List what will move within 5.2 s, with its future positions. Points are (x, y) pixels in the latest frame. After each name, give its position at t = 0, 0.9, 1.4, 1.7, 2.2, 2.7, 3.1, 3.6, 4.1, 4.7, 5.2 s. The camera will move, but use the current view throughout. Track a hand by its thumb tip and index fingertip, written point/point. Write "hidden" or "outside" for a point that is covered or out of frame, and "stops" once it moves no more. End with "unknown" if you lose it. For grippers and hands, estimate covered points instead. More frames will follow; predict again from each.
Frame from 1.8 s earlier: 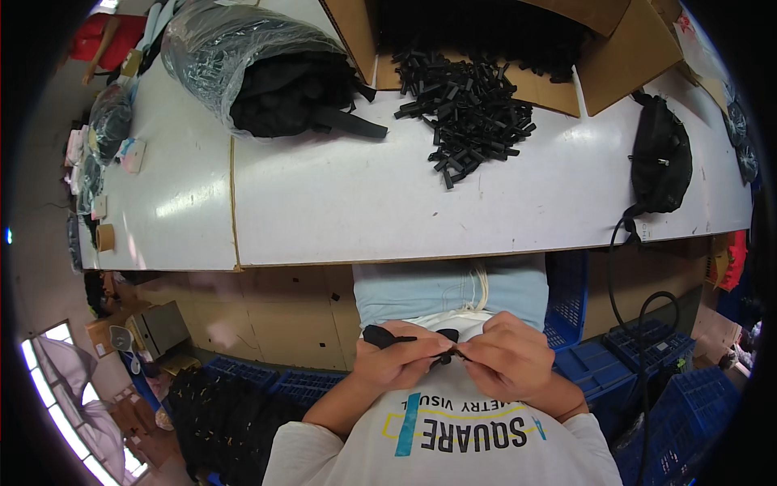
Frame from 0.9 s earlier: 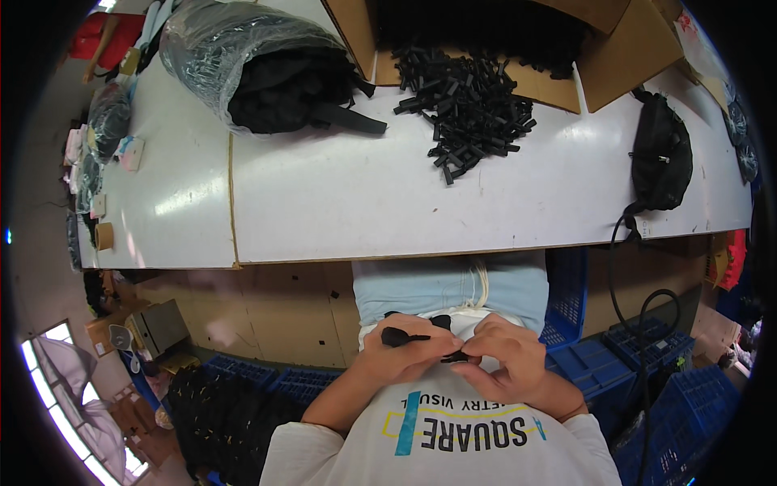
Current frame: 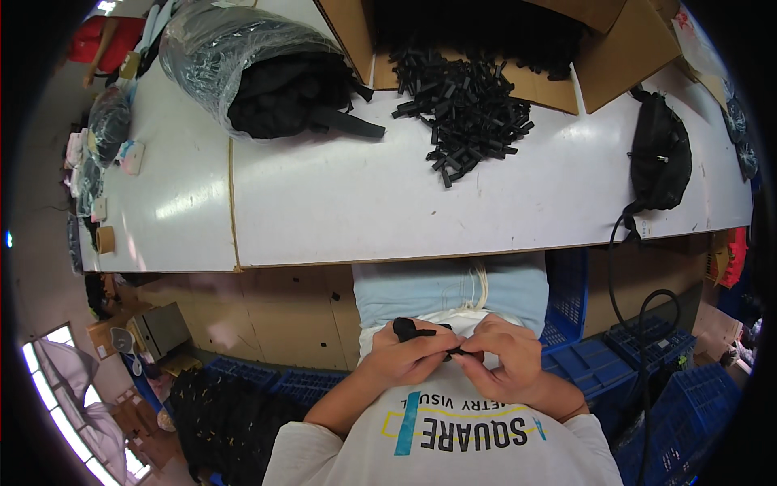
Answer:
bunch of black zipper strips: (406, 328) (417, 328) (427, 316) (430, 312) (428, 321) (435, 319) (443, 327) (382, 308) (411, 319) (395, 306) (395, 284)
black zipper strip: (453, 349) (452, 352) (446, 343) (443, 349) (480, 349) (496, 341) (489, 333) (512, 357) (481, 331) (474, 182) (530, 178)
left hand: (445, 343)/(458, 338) (450, 346)/(459, 339) (452, 350)/(456, 336) (455, 355)/(455, 343) (460, 353)/(460, 343) (463, 361)/(460, 342) (459, 374)/(455, 364) (423, 352)/(425, 319) (467, 347)/(451, 338) (434, 314)/(434, 309) (432, 293)/(435, 285)
right hand: (456, 353)/(468, 346) (455, 357)/(466, 349) (459, 349)/(471, 339) (463, 345)/(471, 340) (487, 347)/(490, 342) (468, 346)/(474, 330) (464, 327)/(473, 322) (519, 355)/(520, 352) (458, 330)/(461, 341) (462, 179)/(474, 168) (502, 171)/(510, 171)

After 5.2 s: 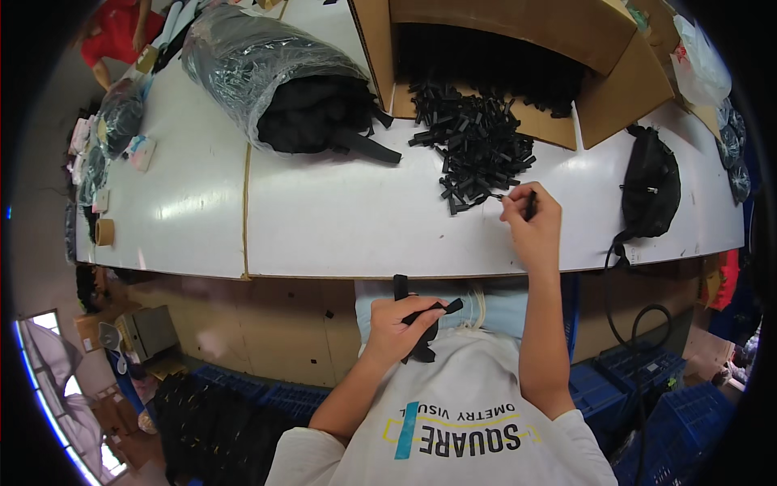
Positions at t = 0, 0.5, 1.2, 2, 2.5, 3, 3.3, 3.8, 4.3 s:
bunch of black zipper strips: (403, 299) (416, 300) (431, 325) (420, 333) (423, 344) (426, 340) (431, 344) (434, 344) (428, 340)
black zipper strip: (531, 207) (544, 299) (514, 338) (522, 356) (513, 332) (519, 329) (516, 335) (509, 344) (503, 348)
black zipper slider with pull tab: (498, 197) (505, 274) (470, 313) (488, 346) (474, 361) (479, 353) (476, 361) (475, 351) (470, 351)
left hand: (437, 308)/(441, 301) (450, 310)/(452, 297) (454, 337)/(467, 325) (452, 334)/(465, 320) (449, 339)/(469, 328) (449, 337)/(471, 324) (455, 338)/(474, 325) stops
right hand: (505, 200)/(512, 200) (514, 284)/(523, 281) (474, 337)/(484, 329) (482, 345)/(501, 336) (480, 335)/(484, 332) (486, 332)/(486, 327) (489, 334)/(484, 332) (479, 343)/(490, 334) (466, 346)/(482, 336)

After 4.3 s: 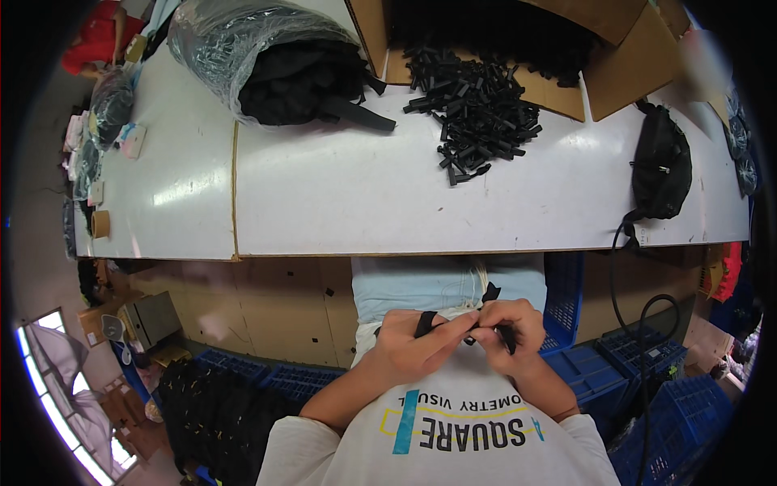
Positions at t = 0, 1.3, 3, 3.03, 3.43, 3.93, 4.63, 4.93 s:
bunch of black zipper strips: (425, 323) (393, 341) (407, 328) (407, 328) (415, 321) (414, 322) (425, 311) (422, 306)
black zipper strip: (506, 334) (503, 347) (496, 357) (496, 356) (498, 359) (495, 356) (496, 336) (500, 331)
black zipper slider with pull tab: (471, 337) (455, 355) (454, 347) (454, 347) (454, 348) (454, 347) (455, 356) (458, 344)
left hand: (452, 324)/(473, 314) (447, 347)/(457, 343) (444, 341)/(456, 336) (444, 341)/(456, 336) (446, 343)/(457, 332) (445, 342)/(455, 333) (443, 346)/(449, 336) (450, 341)/(450, 329)
right hand: (467, 330)/(484, 320) (465, 355)/(467, 344) (454, 351)/(467, 339) (454, 351)/(467, 339) (453, 354)/(466, 343) (452, 352)/(464, 341) (458, 342)/(465, 336) (466, 329)/(469, 327)

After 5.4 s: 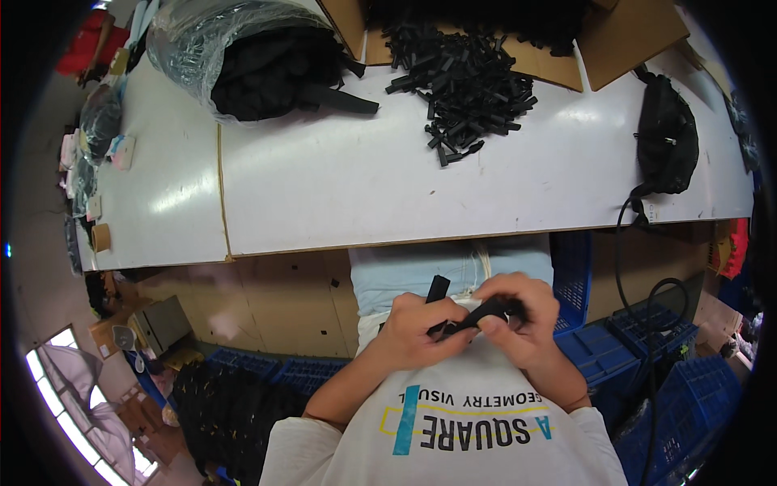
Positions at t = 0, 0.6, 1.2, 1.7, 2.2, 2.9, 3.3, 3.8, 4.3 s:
bunch of black zipper strips: (436, 295) (419, 288) (433, 295) (433, 290) (439, 291) (443, 291) (413, 305) (419, 300) (432, 311)
black zipper strip: (510, 307) (526, 291) (473, 311) (464, 321) (467, 311) (481, 288) (579, 304) (537, 339) (498, 299)
left hand: (471, 331)/(463, 322) (433, 306)/(444, 251) (405, 304)/(447, 247) (401, 297)/(440, 236) (414, 307)/(447, 242) (456, 311)/(429, 241) (419, 292)/(436, 277) (449, 316)/(448, 299) (475, 319)/(456, 315)
right hand: (485, 305)/(487, 296) (492, 285)/(485, 276) (443, 308)/(451, 302) (435, 323)/(445, 303) (443, 313)/(448, 302) (451, 282)/(448, 275) (562, 293)/(555, 272) (499, 329)/(502, 329) (469, 296)/(469, 311)

